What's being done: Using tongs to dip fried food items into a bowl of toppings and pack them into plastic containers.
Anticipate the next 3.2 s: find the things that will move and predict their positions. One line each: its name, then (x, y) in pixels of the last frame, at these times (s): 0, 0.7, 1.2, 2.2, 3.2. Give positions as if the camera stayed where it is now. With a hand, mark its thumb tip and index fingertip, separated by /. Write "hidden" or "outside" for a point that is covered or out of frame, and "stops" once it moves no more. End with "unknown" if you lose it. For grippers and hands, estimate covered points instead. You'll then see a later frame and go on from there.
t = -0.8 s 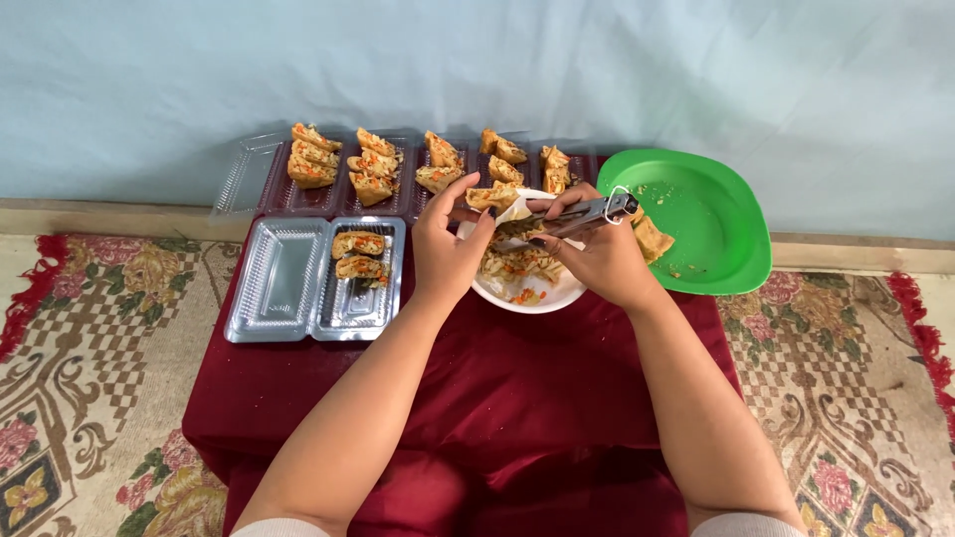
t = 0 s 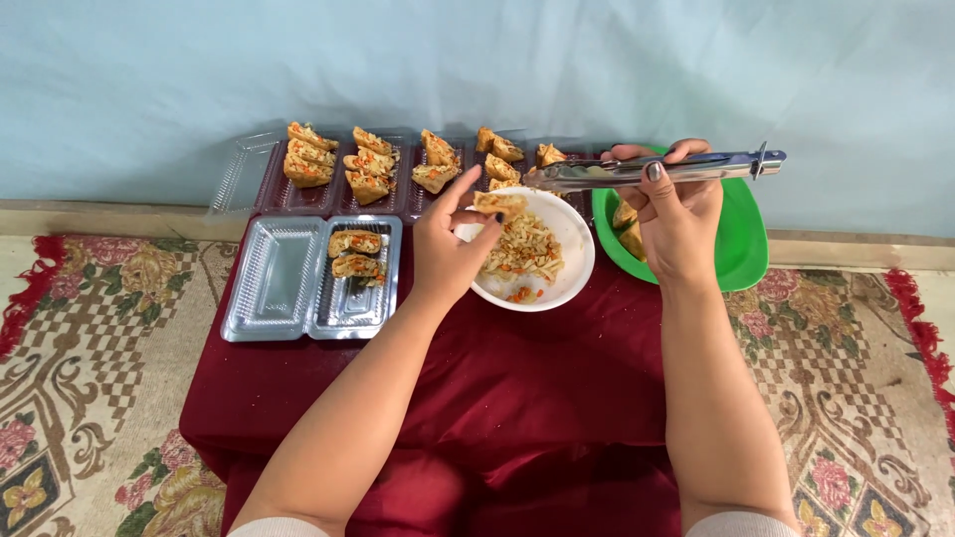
metal tongs: (654, 170) (616, 185) (621, 182) (635, 176) (619, 187)
left hand: (495, 224)/(478, 167) (511, 236)/(503, 180) (510, 238)/(505, 189) (507, 231)/(505, 185) (498, 221)/(492, 197)
right hand: (654, 162)/(675, 161) (616, 179)/(637, 170) (618, 178)/(638, 170) (637, 171)/(656, 165) (599, 187)/(618, 178)

